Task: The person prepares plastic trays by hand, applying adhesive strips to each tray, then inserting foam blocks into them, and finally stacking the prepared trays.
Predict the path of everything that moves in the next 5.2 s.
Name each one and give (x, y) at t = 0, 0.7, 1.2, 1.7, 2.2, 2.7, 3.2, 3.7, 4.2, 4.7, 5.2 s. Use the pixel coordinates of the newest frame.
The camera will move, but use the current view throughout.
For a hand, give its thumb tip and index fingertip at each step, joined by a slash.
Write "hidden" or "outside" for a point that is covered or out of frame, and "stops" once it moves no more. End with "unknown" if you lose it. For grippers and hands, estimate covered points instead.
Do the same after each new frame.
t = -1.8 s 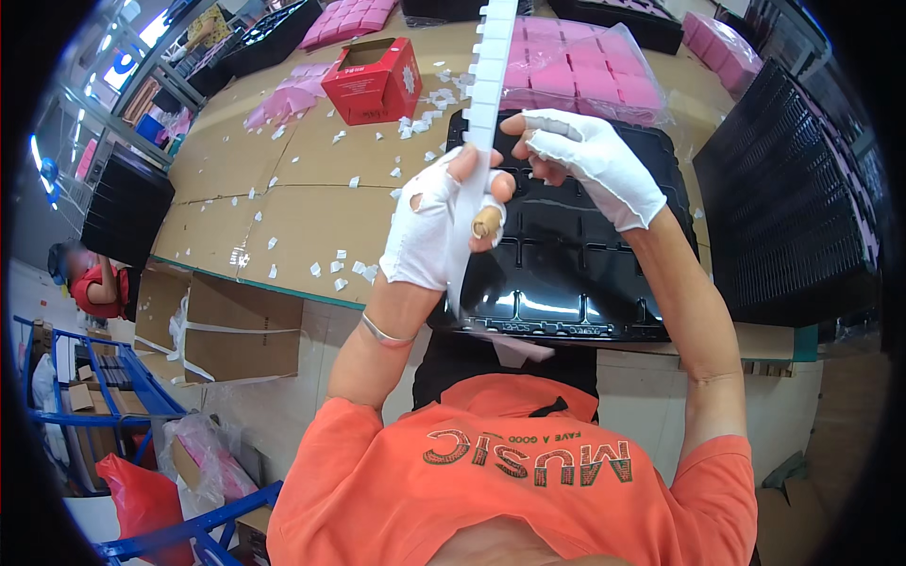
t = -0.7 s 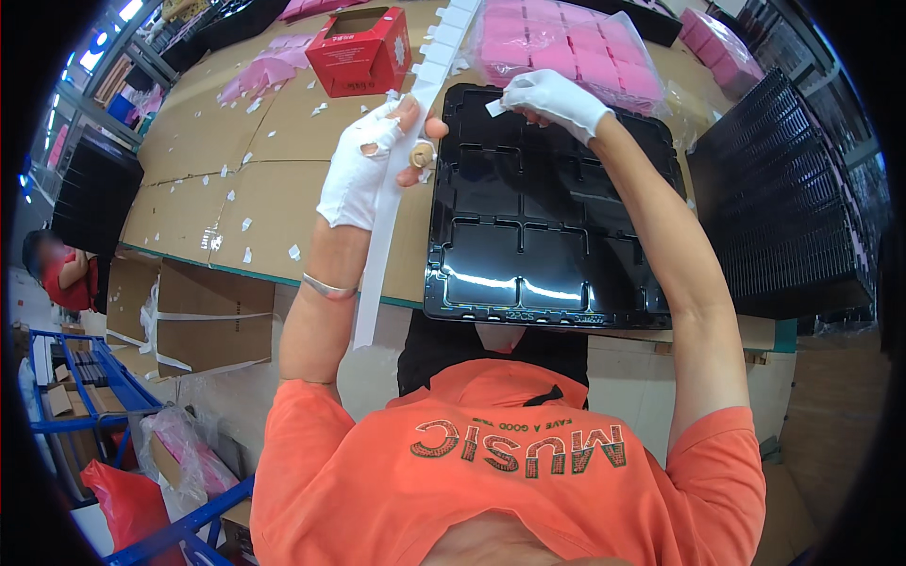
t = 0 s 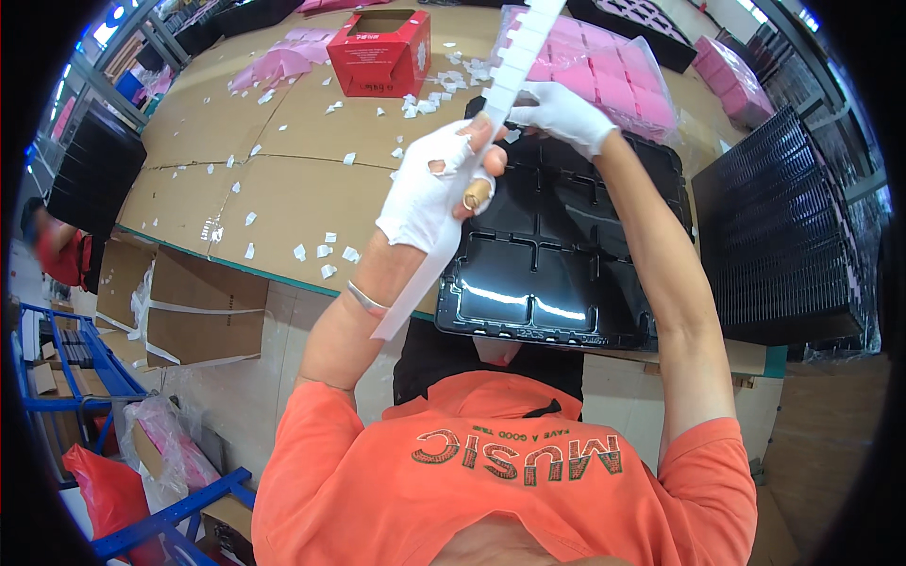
long white adhesive backing strip: (484, 141) (506, 130) (513, 129) (436, 161) (458, 149) (530, 117) (514, 113) (462, 126) (473, 110) (506, 107) (462, 96)
small white adhesive tab: hidden hidden hidden (521, 207) (494, 278) stops
small white adhesive tab: hidden hidden hidden hidden hidden hidden (548, 88) (657, 152) (655, 173) stops
left hand: (488, 116)/(500, 134) (508, 109)/(521, 139) (511, 110)/(530, 145) (479, 106)/(483, 115) (483, 97)/(487, 114) (523, 114)/(537, 150) (516, 109)/(516, 125) (489, 112)/(487, 113) (490, 101)/(494, 98) (501, 82)/(525, 114) (475, 68)/(481, 92)
right hand: (502, 116)/(494, 107) (531, 87)/(507, 97) (523, 84)/(509, 96) (524, 195)/(531, 194) (520, 214)/(527, 204) (547, 79)/(506, 77) (533, 82)/(539, 103) (650, 149)/(654, 154) (662, 146)/(660, 143) (528, 55)/(506, 60) (604, 85)/(594, 97)

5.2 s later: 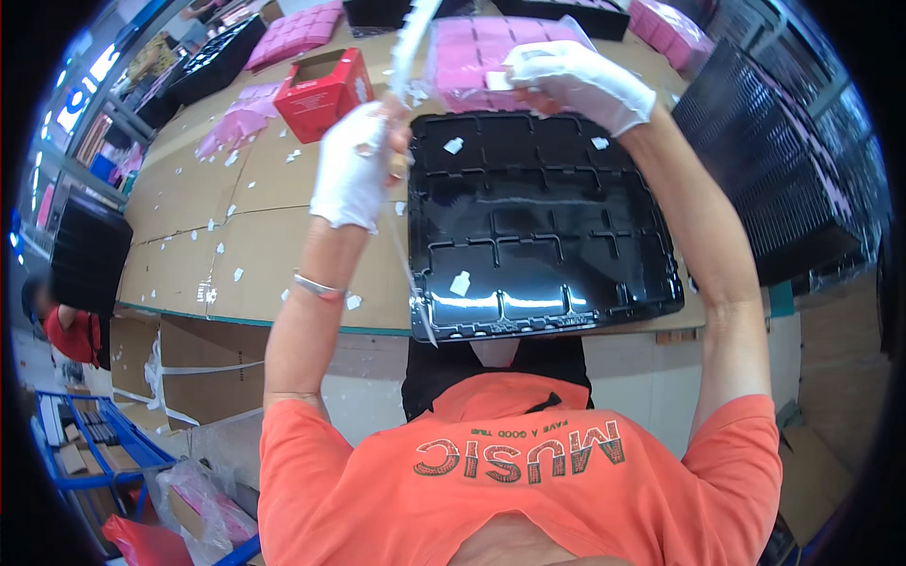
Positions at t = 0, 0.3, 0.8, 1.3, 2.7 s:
long white adhesive backing strip: (391, 120) (300, 114) (324, 109) (427, 183) (427, 183)
small white adhesive tab: (498, 81) (641, 227) (635, 260) (642, 266) (622, 283)
left hand: (390, 93)/(404, 112) (290, 104)/(298, 106) (313, 103)/(319, 102) (416, 285)/(430, 271) (439, 283)/(444, 270)
right hand: (510, 71)/(508, 85) (650, 223)/(658, 225) (673, 266)/(652, 258) (663, 284)/(639, 273) (677, 243)/(666, 228)

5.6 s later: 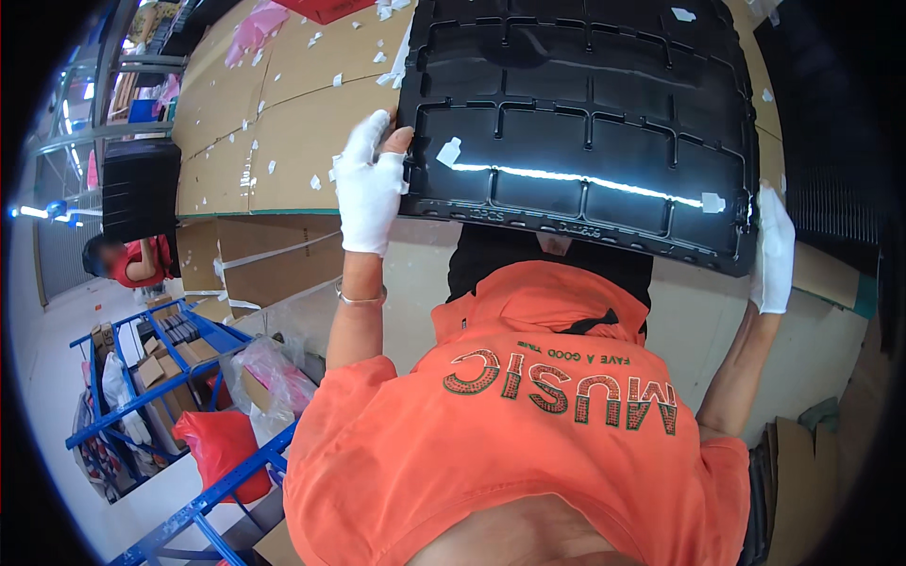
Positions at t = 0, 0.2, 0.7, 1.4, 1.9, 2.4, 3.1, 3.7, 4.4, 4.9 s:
small white adhesive tab: (449, 151) (448, 150) (447, 147) (451, 148) (445, 153) (440, 158) (433, 166) (444, 165) (459, 163) (456, 162)
left hand: (408, 128)/(387, 112) (438, 149)/(447, 129) (440, 142)/(439, 136) (445, 150)/(447, 142) (422, 157)/(424, 146) (461, 142)/(431, 146) (420, 162)/(406, 167) (441, 186)/(444, 172) (413, 186)/(453, 165) (442, 186)/(452, 171)

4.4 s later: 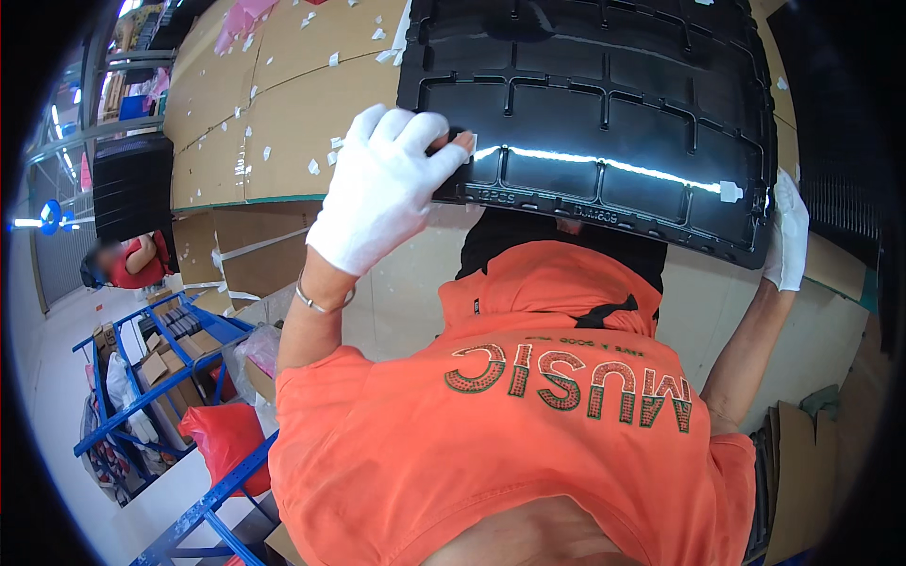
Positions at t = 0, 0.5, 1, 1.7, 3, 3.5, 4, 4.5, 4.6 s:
small white adhesive tab: (469, 143) (467, 142) (473, 143) (466, 146) (465, 143) (464, 141) (450, 130) (451, 114) (455, 129)
left hand: (420, 168)/(464, 145) (452, 167)/(463, 152) (432, 156)/(457, 142) (422, 149)/(454, 140) (436, 156)/(452, 145) (440, 144)/(450, 138) (428, 133)/(425, 127) (420, 129)/(432, 117) (419, 146)/(442, 129)

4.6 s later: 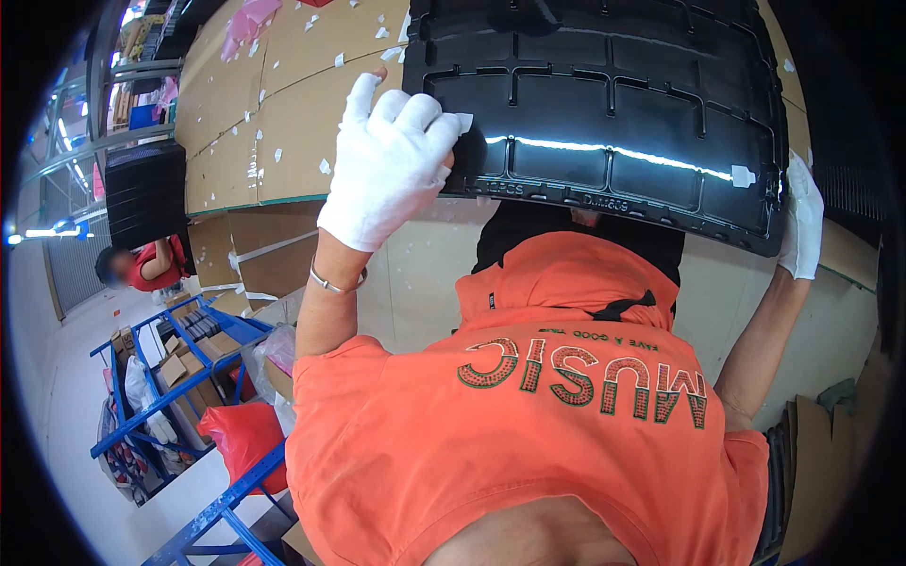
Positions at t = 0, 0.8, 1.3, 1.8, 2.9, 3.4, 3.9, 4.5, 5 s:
small white adhesive tab: (462, 123) (466, 125) (462, 125) (462, 124) (462, 124) (459, 121) (432, 108) (452, 122) (448, 121)
left hand: (426, 141)/(448, 124) (419, 154)/(464, 134) (435, 141)/(463, 126) (405, 162)/(436, 147) (444, 136)/(457, 124) (439, 116)/(442, 107) (416, 118)/(413, 106) (413, 142)/(448, 123) (421, 154)/(442, 140)

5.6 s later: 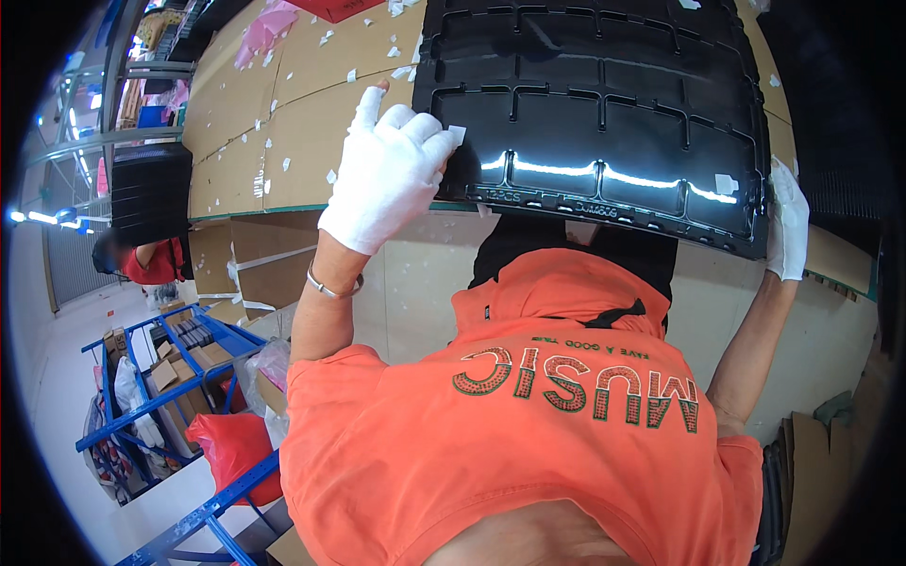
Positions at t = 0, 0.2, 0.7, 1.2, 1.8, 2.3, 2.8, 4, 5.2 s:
long white adhesive backing strip: (418, 47) (418, 47) (418, 47) (418, 47) outside outside outside (394, 41) (409, 33)
black plastic tray: (592, 88) (591, 87) (593, 99) (592, 80) (574, 72) stops
small white adhesive tab: (456, 134) (454, 133) (432, 102) hidden hidden hidden hidden hidden hidden
left hand: (432, 152)/(451, 137) (432, 147)/(447, 132) (417, 102)/(412, 98) (312, 73)/(306, 61) outside outside outside outside (465, 136)/(473, 113)
right hand: (774, 162)/(764, 154) (773, 161)/(764, 152) (777, 167)/(769, 158) (781, 160)/(771, 151) (805, 101)/(790, 85) outside outside (481, 131)/(508, 119) (629, 91)/(623, 90)

